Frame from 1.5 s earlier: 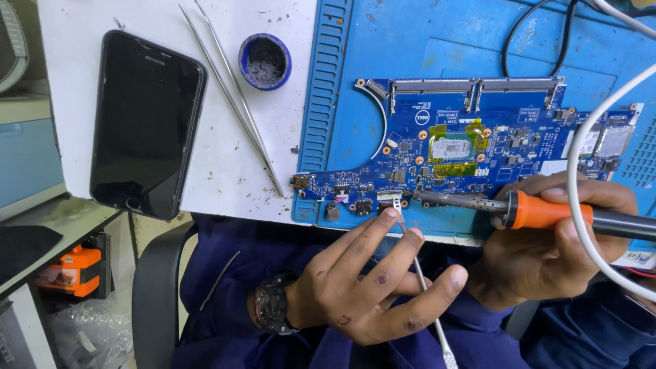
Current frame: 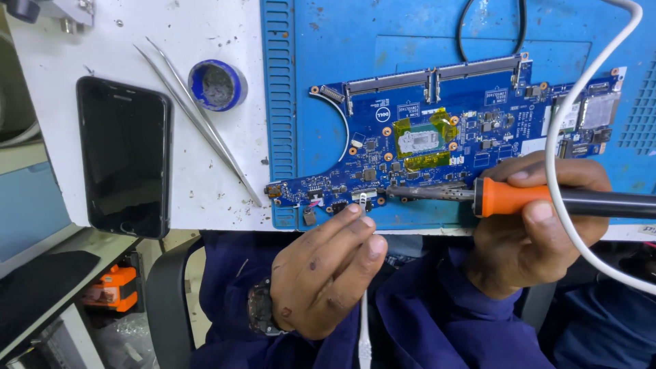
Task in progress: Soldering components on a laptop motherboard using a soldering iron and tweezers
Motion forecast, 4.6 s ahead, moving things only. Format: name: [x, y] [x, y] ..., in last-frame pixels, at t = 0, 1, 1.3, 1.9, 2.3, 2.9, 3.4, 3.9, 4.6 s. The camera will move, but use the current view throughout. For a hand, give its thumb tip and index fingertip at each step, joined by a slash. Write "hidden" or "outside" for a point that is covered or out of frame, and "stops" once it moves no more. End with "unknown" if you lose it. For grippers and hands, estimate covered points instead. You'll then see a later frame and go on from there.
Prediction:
thin metal spudger tool: [365, 285] [370, 283] [380, 285] [393, 286] [392, 284] [381, 286] [380, 290] [375, 291] [373, 290]
left hand: [378, 247]/[378, 242] [374, 242]/[386, 247] [381, 244]/[390, 252] [389, 245]/[396, 251] [387, 240]/[396, 248] [384, 242]/[387, 252] [382, 245]/[385, 255] stops
right hand: [536, 206]/[527, 180] [534, 206]/[536, 177] [532, 206]/[535, 177] [530, 206]/[535, 179] [531, 207]/[534, 181] [529, 203]/[536, 176] [532, 205]/[531, 179] [527, 202]/[524, 178] [540, 193]/[526, 166]

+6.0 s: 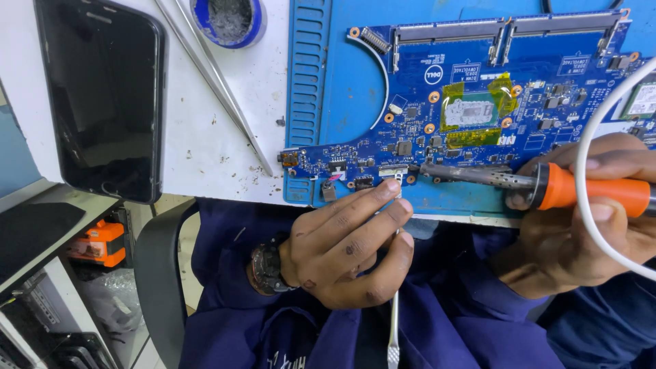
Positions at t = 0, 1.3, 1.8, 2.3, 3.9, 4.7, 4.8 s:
orange and black soldering iron: [574, 190] [581, 187] [582, 187] [583, 189] [580, 207] [582, 192] [579, 189]
right hand: [595, 190]/[591, 175] [637, 192]/[582, 161] [630, 195]/[587, 162] [635, 197]/[586, 169] [581, 168]/[540, 231] [642, 199]/[589, 175] [632, 191]/[584, 172]

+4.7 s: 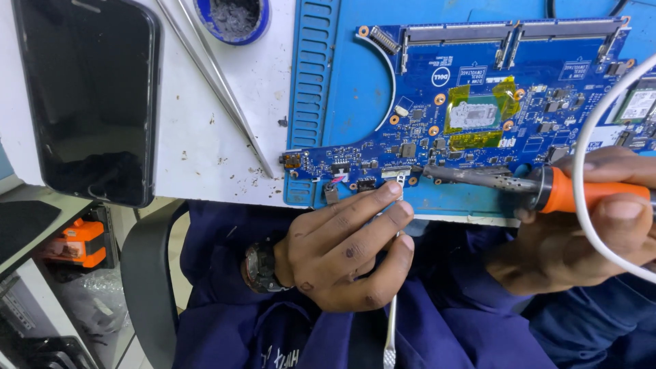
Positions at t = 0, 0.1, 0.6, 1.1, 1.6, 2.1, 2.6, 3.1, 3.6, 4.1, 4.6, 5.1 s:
orange and black soldering iron: [579, 194] [577, 191] [571, 189] [569, 190] [568, 189] [567, 189] [567, 189] [566, 182] [571, 185] [571, 187] [567, 187] [565, 187]
thin metal spudger tool: [395, 288] [397, 289] [400, 291] [407, 291] [415, 289] [417, 288] [413, 288] [412, 288] [410, 289] [408, 291] [419, 294] [425, 293]
left hand: [407, 240]/[408, 250] [408, 239]/[409, 251] [410, 244]/[413, 255] [415, 240]/[421, 251] [428, 243]/[432, 247] [413, 230]/[426, 241] [413, 229]/[422, 239] [403, 225]/[421, 239] [401, 226]/[420, 240] [409, 235]/[423, 249] [428, 243]/[433, 252] [419, 234]/[434, 246]
right hand: [639, 202]/[584, 177] [630, 195]/[580, 174] [620, 193]/[575, 176] [619, 195]/[572, 178] [622, 195]/[568, 178] [622, 193]/[566, 183] [615, 194]/[569, 173] [618, 196]/[565, 154] [624, 187]/[575, 157] [626, 186]/[568, 163] [617, 198]/[547, 179] [596, 198]/[534, 187]

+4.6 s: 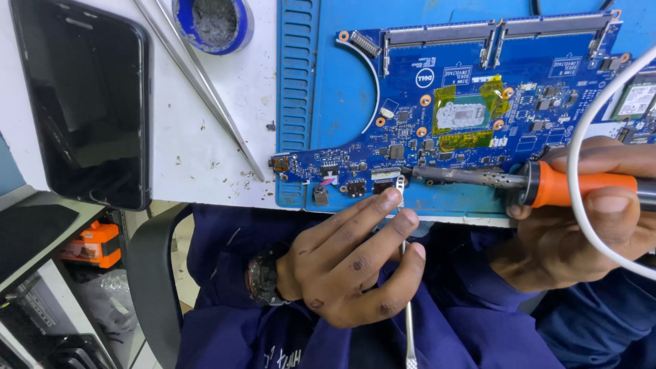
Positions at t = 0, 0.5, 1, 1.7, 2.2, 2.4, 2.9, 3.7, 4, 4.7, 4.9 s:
orange and black soldering iron: [566, 187] [567, 186] [567, 187] [565, 192] [564, 301] [491, 320] [449, 310] [440, 305] [430, 307] [442, 302] [441, 302]
thin metal spudger tool: [408, 294] [412, 294] [359, 294] [360, 242] [362, 231] [386, 223] [369, 216] [371, 229] [356, 279] [351, 272] [347, 276]
left hand: [417, 244]/[422, 252] [407, 235]/[423, 247] [382, 252]/[393, 246] [370, 181]/[412, 175] [366, 185]/[400, 190] [365, 181]/[403, 195] [355, 179]/[391, 189] [355, 178]/[393, 191] [358, 247]/[386, 238] [363, 233]/[381, 226] [361, 234]/[378, 228]
right hand: [615, 197]/[547, 178] [597, 198]/[537, 186] [617, 196]/[561, 163] [609, 202]/[560, 185] [601, 344]/[556, 277] [505, 309]/[479, 307] [462, 330]/[466, 306] [461, 326]/[456, 303] [448, 335]/[448, 301] [450, 313]/[453, 289] [452, 313]/[452, 292]

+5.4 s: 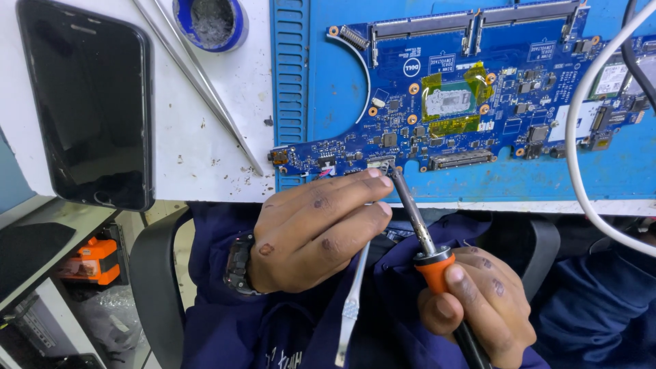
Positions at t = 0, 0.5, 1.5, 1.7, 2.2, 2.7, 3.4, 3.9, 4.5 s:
orange and black soldering iron: [442, 281] [444, 282] [453, 281] [456, 280] [510, 280] [551, 285] [583, 255] [556, 187] [525, 171]
thin metal spudger tool: [362, 262] [386, 276] [377, 281] [397, 281] [405, 282] [421, 287] [415, 295] [402, 278] [392, 268]
left hand: [372, 224]/[384, 212] [394, 211]/[399, 226] [391, 228]/[395, 225] [402, 228]/[405, 225] [403, 223]/[407, 224] [414, 217]/[419, 219] [403, 223]/[406, 227] [385, 216]/[392, 213] [372, 209]/[386, 209]
right hand: [448, 289]/[452, 270] [449, 290]/[452, 272] [465, 280]/[457, 266] [469, 278]/[459, 264] [544, 307]/[532, 270] [583, 314]/[581, 276] [584, 316]/[626, 221] [541, 209]/[576, 158] [550, 170]/[551, 150]

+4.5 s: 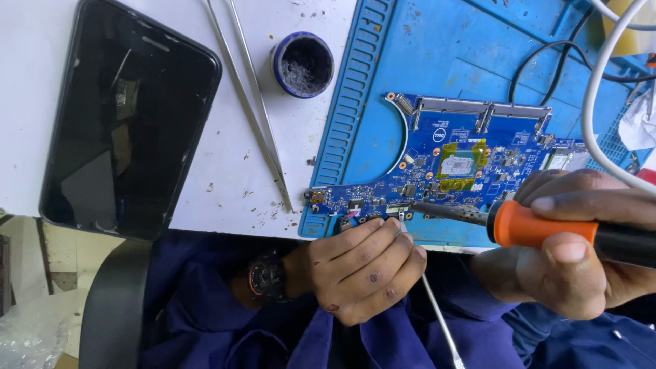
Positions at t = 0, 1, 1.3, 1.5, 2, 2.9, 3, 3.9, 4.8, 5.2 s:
orange and black soldering iron: [535, 228] [551, 262] [548, 240] [543, 228] [536, 221] [531, 218] [531, 217] [526, 214] stops
thin metal spudger tool: [435, 304] [460, 319] [461, 321] [460, 318] [460, 310] [463, 309] [462, 308] stops
left hand: [417, 249]/[422, 249] [445, 260]/[446, 256] [442, 261]/[449, 258] [444, 262]/[449, 256] [442, 250]/[447, 249] [441, 245]/[445, 245] [441, 247]/[445, 245] [438, 243]/[443, 243] stops
right hand: [564, 232]/[549, 213] [548, 285]/[547, 239] [536, 240]/[530, 215] [543, 226]/[530, 202] [536, 222]/[535, 191] [531, 217]/[546, 193] [529, 220]/[568, 203] [521, 221]/[561, 199] [532, 223]/[553, 182] [533, 222]/[554, 176]

